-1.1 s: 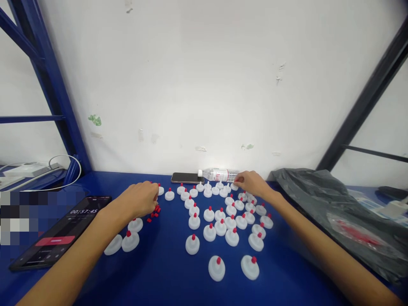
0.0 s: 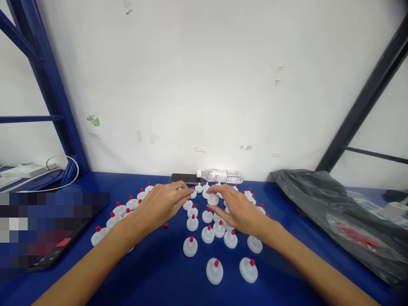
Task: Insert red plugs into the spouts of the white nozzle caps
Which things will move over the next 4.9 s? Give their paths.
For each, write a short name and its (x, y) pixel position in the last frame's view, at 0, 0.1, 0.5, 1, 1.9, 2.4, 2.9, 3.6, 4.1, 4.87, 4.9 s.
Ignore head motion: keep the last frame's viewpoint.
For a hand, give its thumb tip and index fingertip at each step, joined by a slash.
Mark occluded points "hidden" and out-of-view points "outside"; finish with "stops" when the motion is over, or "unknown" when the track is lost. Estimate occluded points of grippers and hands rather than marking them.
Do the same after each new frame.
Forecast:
white nozzle cap: (212, 199) (211, 202) (210, 205) (209, 203) (232, 185) (234, 191) hidden hidden (234, 190) stops
white nozzle cap: (222, 194) (222, 194) (222, 194) (222, 194) (222, 194) (222, 194) (222, 194) (217, 192) (208, 205) stops
small red plug: hidden hidden (203, 204) (200, 202) (227, 183) (234, 185) hidden hidden (235, 187) stops
small red plug: hidden hidden hidden hidden (150, 243) hidden hidden (195, 184) (198, 203) (201, 208) (201, 207)
left hand: (188, 195)/(193, 195) (192, 199)/(197, 198) (198, 205)/(205, 203) (199, 204)/(192, 207) (177, 197)/(175, 202) (150, 245)/(157, 237) (171, 217)/(169, 221) (196, 186)/(195, 184) (199, 201)/(200, 201) (195, 203)/(201, 212) (196, 203)/(201, 210)
right hand: (212, 207)/(207, 193) (210, 211)/(205, 196) (209, 214)/(203, 191) (209, 212)/(205, 194) (227, 184)/(227, 183) (233, 187)/(233, 188) (229, 186)/(227, 189) (218, 199)/(210, 195) (212, 212)/(211, 216) (221, 215)/(211, 225) (220, 214)/(210, 223)

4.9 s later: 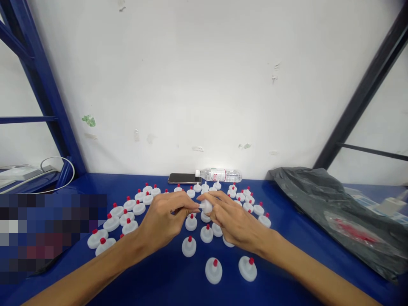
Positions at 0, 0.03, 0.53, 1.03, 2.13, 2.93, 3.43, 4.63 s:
white nozzle cap: (207, 207) (206, 205) (224, 190) hidden hidden hidden hidden hidden
white nozzle cap: (217, 185) (217, 185) hidden hidden (220, 185) (204, 205) (204, 205) (201, 211)
small red plug: (198, 207) (198, 207) (219, 189) hidden hidden hidden hidden hidden
left hand: (192, 203)/(199, 212) (194, 202)/(199, 210) (164, 174)/(165, 174) (165, 176)/(167, 174) (157, 203)/(155, 209) (195, 207)/(197, 208) (195, 205)/(192, 205) (190, 209)/(188, 217)
right hand: (219, 215)/(209, 225) (218, 213)/(208, 223) (220, 190)/(218, 188) (217, 190)/(214, 191) (218, 188)/(215, 184) (202, 216)/(195, 205) (205, 213)/(199, 199) (205, 219)/(197, 220)

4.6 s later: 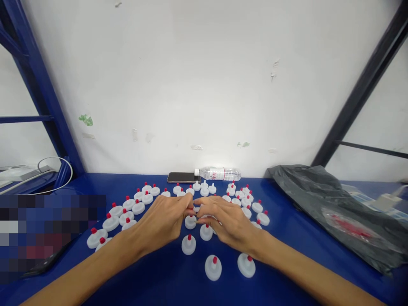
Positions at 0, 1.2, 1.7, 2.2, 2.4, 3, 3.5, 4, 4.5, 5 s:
white nozzle cap: (200, 209) (206, 192) (226, 187) (221, 186) (220, 185) (222, 190) hidden hidden hidden hidden
white nozzle cap: (212, 189) (212, 189) (212, 189) (212, 189) (212, 189) (212, 189) (211, 189) (205, 193) (202, 200) (204, 201)
small red plug: (193, 208) (197, 193) (222, 185) (221, 181) (221, 181) (223, 185) hidden hidden hidden hidden
small red plug: hidden hidden hidden hidden hidden hidden hidden (186, 192) (193, 196) (195, 199)
left hand: (189, 207)/(187, 215) (191, 194)/(185, 206) (157, 216)/(154, 212) (149, 215)/(150, 220) (152, 209)/(151, 212) (145, 217)/(148, 220) (165, 200)/(162, 205) (188, 191)/(188, 194) (194, 196)/(195, 199) (195, 201)/(195, 202)
right hand: (204, 217)/(196, 218) (206, 202)/(198, 184) (220, 184)/(220, 185) (222, 182)/(221, 183) (222, 182)/(220, 183) (222, 187)/(222, 189) (216, 187)/(209, 190) (207, 200)/(200, 195) (204, 208)/(200, 198) (205, 207)/(200, 200)

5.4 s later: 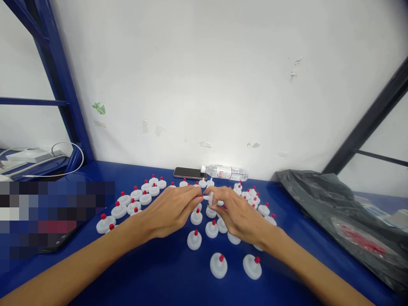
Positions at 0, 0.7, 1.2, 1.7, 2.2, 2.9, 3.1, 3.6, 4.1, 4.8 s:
white nozzle cap: (212, 199) (211, 203) (231, 183) (222, 183) hidden hidden hidden hidden hidden hidden
white nozzle cap: (210, 189) (210, 189) (210, 189) (210, 189) (210, 187) (202, 186) (204, 183) (210, 186) (210, 189) (214, 182)
small red plug: (202, 197) (203, 199) (226, 181) (221, 179) hidden hidden hidden hidden hidden hidden
small red plug: hidden hidden hidden hidden hidden (196, 181) (195, 182) (199, 187) (200, 192) (211, 179)
left hand: (202, 198)/(197, 208) (204, 198)/(195, 213) (161, 189)/(157, 194) (155, 199)/(158, 201) (173, 187)/(171, 191) (197, 181)/(198, 184) (199, 181)/(198, 182) (199, 186)/(200, 187) (204, 196)/(199, 196) (157, 201)/(151, 202)
right hand: (216, 206)/(211, 207) (221, 211)/(212, 221) (227, 184)/(224, 180) (218, 182)/(222, 182) (209, 184)/(211, 186) (192, 189)/(200, 180) (192, 188)/(202, 179) (201, 177)/(212, 183) (204, 181)/(213, 189) (205, 183)/(210, 183)

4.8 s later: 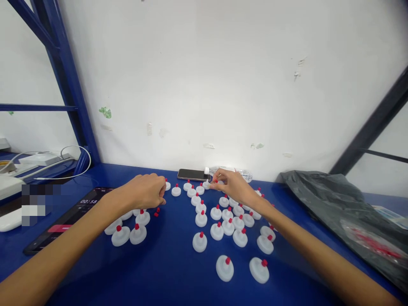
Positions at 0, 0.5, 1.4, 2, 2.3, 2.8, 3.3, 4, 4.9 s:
white nozzle cap: hidden (214, 185) (205, 187) (204, 189) (201, 192) (204, 187) (218, 184) hidden hidden
small red plug: hidden hidden (193, 185) (197, 189) (197, 195) (199, 186) (217, 181) hidden hidden
small red plug: (156, 214) (156, 214) (156, 214) (156, 214) (156, 214) (156, 214) (168, 198) (183, 180) (197, 184)
left hand: (162, 202)/(157, 204) (156, 208)/(160, 209) (196, 184)/(195, 185) (202, 192)/(198, 185) (201, 200)/(209, 178) (200, 195)/(206, 180) (155, 216)/(159, 213) (180, 181)/(182, 183) (199, 184)/(198, 186)
right hand: (209, 184)/(214, 184) (213, 179)/(213, 183) (200, 195)/(199, 175) (209, 192)/(192, 182) (209, 193)/(193, 189) (203, 193)/(193, 182) (215, 186)/(215, 180) (212, 183)/(205, 184) (203, 192)/(203, 180)

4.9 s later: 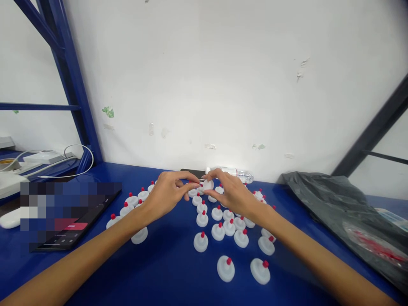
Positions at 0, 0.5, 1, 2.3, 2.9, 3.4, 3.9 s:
white nozzle cap: (208, 184) (206, 187) (200, 194) hidden hidden hidden hidden
white nozzle cap with red plug: (124, 236) (124, 236) (124, 236) (124, 236) (124, 236) (136, 251) (133, 252)
white nozzle cap with red plug: (139, 235) (139, 235) (139, 235) (139, 235) (139, 235) (155, 245) (152, 246)
white nozzle cap with red plug: (115, 225) (115, 225) (115, 225) (115, 225) (130, 228) (143, 228) (144, 229)
white nozzle cap with red plug: (143, 220) (143, 220) (143, 220) (143, 220) (143, 220) (161, 226) (160, 228)
white nozzle cap with red plug: hidden hidden hidden (127, 212) (141, 213) (154, 214) (154, 216)
white nozzle cap with red plug: hidden hidden hidden (141, 209) (154, 212) (167, 212) (169, 213)
left hand: (201, 184)/(200, 186) (203, 185)/(201, 187) (203, 205)/(213, 186) (158, 160)/(161, 171) (156, 164)/(167, 169) stops
right hand: (205, 192)/(205, 181) (205, 194)/(204, 189) (206, 199)/(200, 204) (231, 163)/(228, 173) (266, 171)/(246, 181) (259, 172)/(243, 181) (250, 180)/(247, 192)

